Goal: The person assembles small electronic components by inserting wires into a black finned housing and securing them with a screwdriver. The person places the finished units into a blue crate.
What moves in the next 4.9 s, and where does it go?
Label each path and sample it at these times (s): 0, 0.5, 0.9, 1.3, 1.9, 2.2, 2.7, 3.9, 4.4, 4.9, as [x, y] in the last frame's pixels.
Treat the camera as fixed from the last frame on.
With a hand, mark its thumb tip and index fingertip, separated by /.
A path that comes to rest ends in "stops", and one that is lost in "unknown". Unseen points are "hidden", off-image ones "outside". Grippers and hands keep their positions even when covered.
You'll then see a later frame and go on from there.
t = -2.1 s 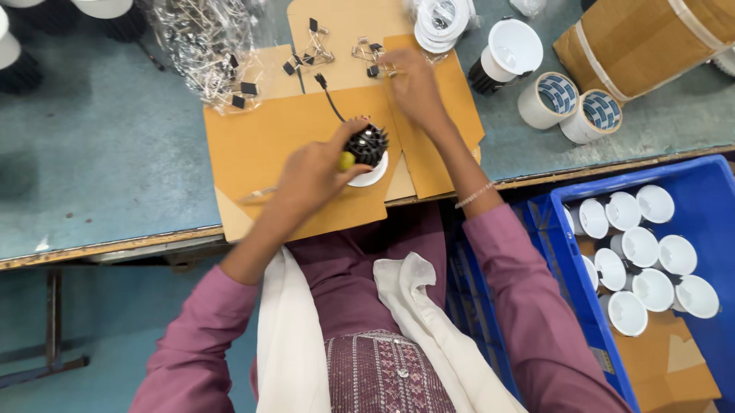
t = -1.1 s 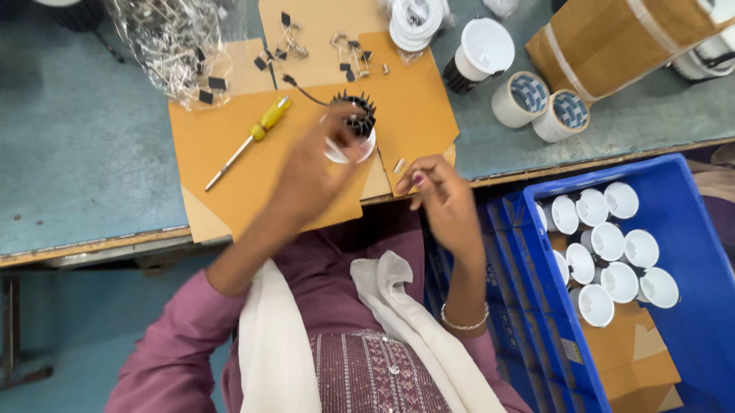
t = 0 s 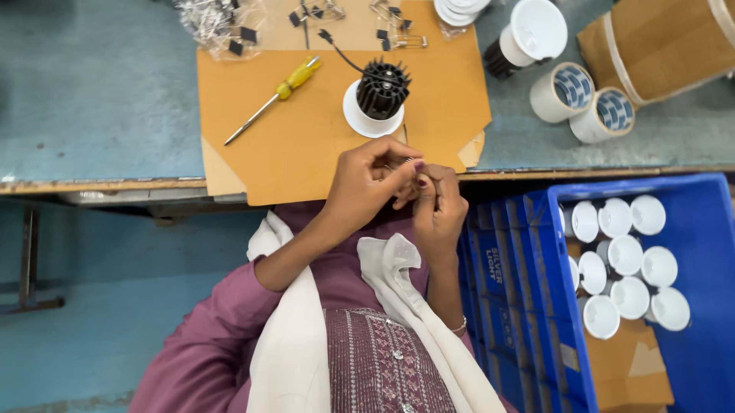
black finned housing with white rim: [379, 96] [379, 96] [379, 96] [381, 104] [377, 113] [361, 117] [349, 131] [357, 138] [360, 141] [364, 144]
metal spring clip with black tab: [413, 164] [412, 169] [402, 168] [411, 170] [404, 169] [396, 174] [393, 163] [368, 162] [375, 150] [377, 152]
left hand: [415, 163]/[418, 158] [410, 169]/[411, 162] [405, 163]/[400, 154] [356, 126]/[423, 63] [384, 120]/[426, 83] [371, 118]/[389, 97] [343, 154]/[349, 115] [352, 143]/[357, 129] [359, 155]/[366, 135] [363, 153]/[373, 137]
right hand: [425, 174]/[418, 172] [431, 174]/[421, 179] [408, 197]/[386, 187] [414, 184]/[392, 170] [412, 184]/[393, 168] [400, 188]/[387, 176] [395, 178]/[389, 175] [372, 174]/[363, 176] [381, 162]/[374, 119] [382, 150]/[375, 131]

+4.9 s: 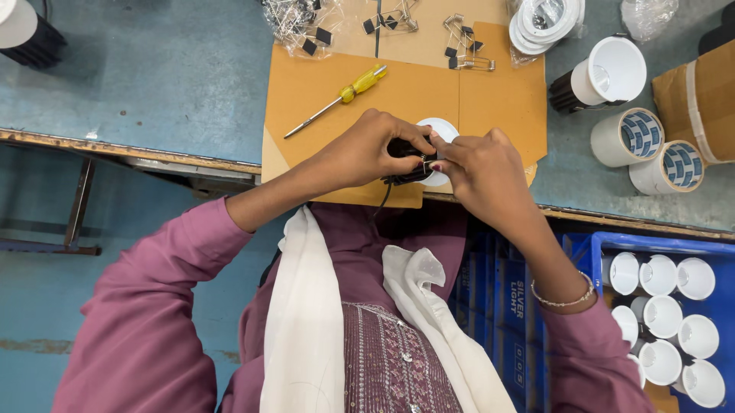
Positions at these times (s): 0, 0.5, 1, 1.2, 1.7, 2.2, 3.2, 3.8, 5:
yellow-handled screwdriver: [339, 100] [339, 100] [367, 76] [375, 69] [387, 68] [478, 78] [495, 121] [486, 62] [484, 60]
black finned housing with white rim: [420, 155] [422, 154] [425, 133] [429, 129] [419, 131] [410, 142] [405, 132] [411, 136] [406, 126]
metal spring clip with black tab: [430, 165] [438, 153] [435, 154] [431, 151] [423, 152] hidden hidden [424, 156] [430, 156]
left hand: [417, 163]/[429, 149] [420, 160]/[438, 133] [423, 89]/[425, 43] [384, 78]/[369, 52] outside/[359, 33] [487, 35]/[475, 92] [532, 120]/[496, 132] [520, 46]/[480, 97] [509, 50]/[477, 97]
right hand: [435, 164]/[432, 144] [445, 158]/[445, 140] [429, 157]/[432, 164] [424, 154]/[424, 164] [417, 156]/[422, 160] [416, 158]/[419, 154] [411, 167]/[421, 152] [426, 158]/[421, 170] [431, 154]/[425, 166]

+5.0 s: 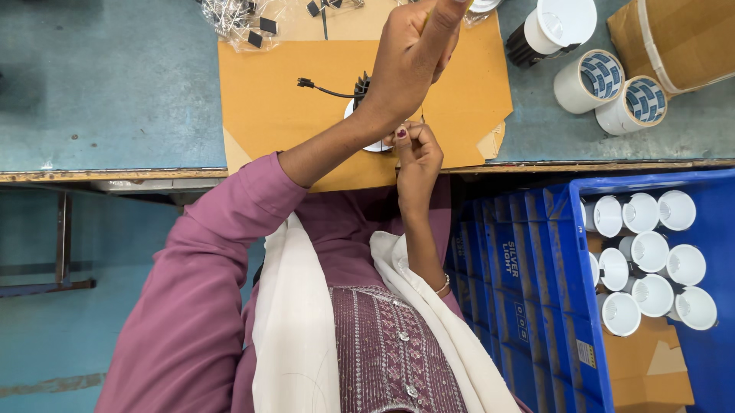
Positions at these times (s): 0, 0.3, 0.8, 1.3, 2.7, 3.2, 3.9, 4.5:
yellow-handled screwdriver: [427, 23] [430, 27] [437, 29] [432, 26] [336, 111] [338, 119] [416, 102] [492, 89]
black finned housing with white rim: [365, 106] [363, 107] [365, 104] [368, 105] [578, 87] [575, 106] stops
metal spring clip with black tab: [397, 132] hidden hidden hidden [591, 113] hidden hidden [590, 129]
left hand: [448, 8]/[429, 63] [456, 8]/[433, 64] [460, 8]/[439, 62] [458, 8]/[437, 62] [378, 145]/[366, 119] [355, 132]/[360, 111] [30, 146]/outside outside
right hand: [399, 130]/[395, 143] [397, 130]/[396, 143] [385, 143]/[406, 128] [392, 142]/[399, 136] [575, 116]/[539, 94] [363, 137]/[370, 113] [430, 131]/[429, 128] [466, 81]/[480, 57]

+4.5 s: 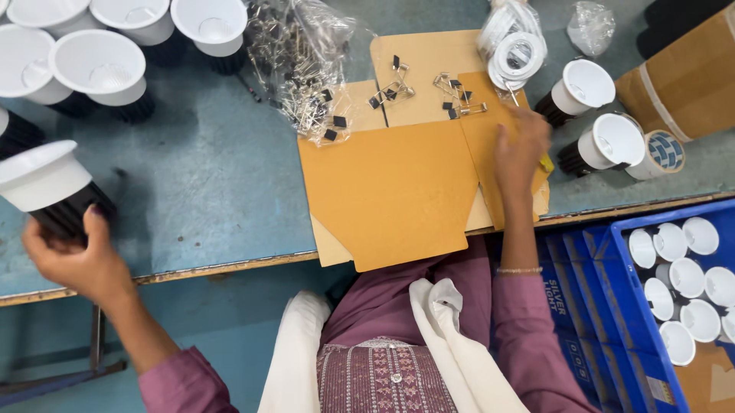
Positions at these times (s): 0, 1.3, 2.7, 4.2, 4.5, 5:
yellow-handled screwdriver: [531, 135] [576, 134] stops
black finned housing with white rim: [55, 192] [458, 174] [458, 174] [468, 187] stops
metal spring clip with black tab: [467, 110] [491, 209] [454, 230] [447, 205] [443, 204] [440, 209]
left hand: [104, 219]/[57, 212] [505, 223]/[501, 191] [472, 213]/[466, 211] [451, 208]/[459, 170] [447, 202]/[462, 174] [453, 187]/[455, 176]
right hand: [503, 130]/[515, 109] [506, 222]/[540, 175] [467, 241]/[457, 227] [464, 219]/[450, 216] [457, 217]/[441, 214] [452, 219]/[439, 219]

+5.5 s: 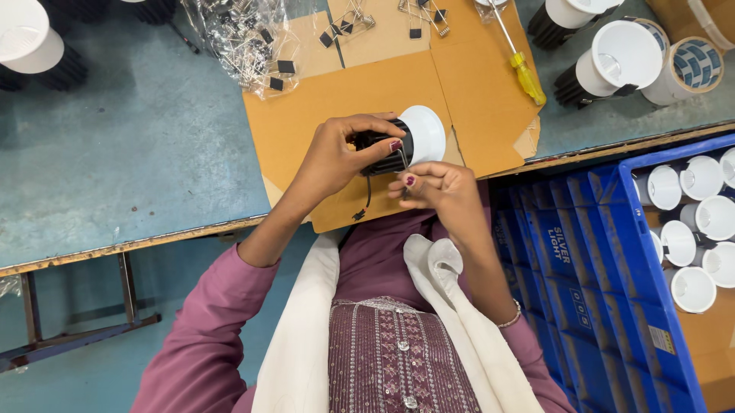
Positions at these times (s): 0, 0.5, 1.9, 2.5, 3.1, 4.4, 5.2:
yellow-handled screwdriver: [514, 53] [514, 53] [514, 53] [514, 53] [514, 53] [343, 90] [408, 93]
black finned housing with white rim: [402, 140] [403, 139] [413, 148] [418, 144] [375, 109] [370, 138] [352, 138]
metal spring clip with black tab: [405, 164] [403, 162] [418, 146] [423, 142] hidden [376, 153] [390, 148]
left hand: [393, 145]/[398, 132] [397, 145]/[398, 131] [406, 151]/[414, 137] [410, 148]/[420, 122] [436, 124]/[467, 67] [286, 32]/[349, 65] [403, 55]/[411, 99]
right hand: [409, 176]/[402, 175] [406, 174]/[398, 175] [439, 142]/[415, 129] [435, 143]/[422, 117] [396, 155]/[403, 148] [372, 155]/[388, 165] [389, 158]/[390, 154]

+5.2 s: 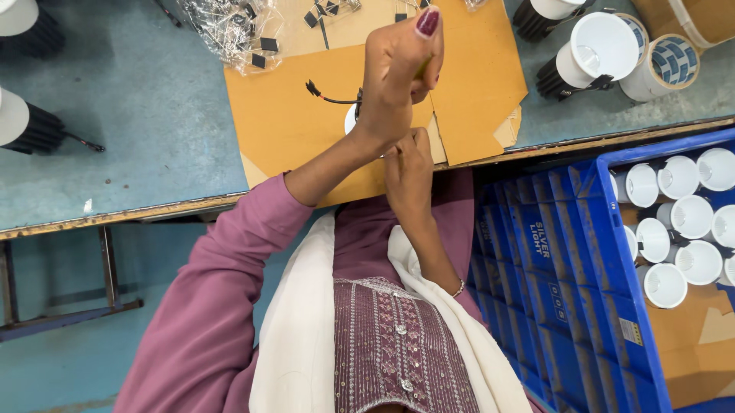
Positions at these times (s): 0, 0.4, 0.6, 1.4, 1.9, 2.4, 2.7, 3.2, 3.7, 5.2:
yellow-handled screwdriver: [420, 69] [414, 47] [402, 38] [298, 138] [268, 107] [256, 116] [263, 111] stops
black finned housing with white rim: [358, 117] [390, 127] [390, 122] [394, 104] [383, 89] [383, 89] [383, 89] [383, 89] [383, 89] [394, 95]
metal spring clip with black tab: [446, 0] [446, 0] [446, 0] [446, 0] [430, 6] [467, 52] [449, 137] [421, 155] [408, 156] [454, 168]
left hand: [419, 28]/[421, 78] outside/[413, 57] outside/[399, 48] [308, 158]/[324, 137] [336, 135]/[318, 123] [340, 136]/[334, 124] [427, 152]/[430, 122] [416, 158]/[417, 149] [402, 155]/[396, 151] [380, 111]/[459, 57]
right hand: [392, 143]/[392, 139] [400, 131]/[402, 141] [399, 129]/[404, 141] [384, 128]/[416, 82] [428, 30]/[438, 21] [480, 59]/[485, 40] [452, 136]/[447, 120] [430, 163]/[435, 147] [420, 158]/[422, 156] [451, 178]/[430, 172]

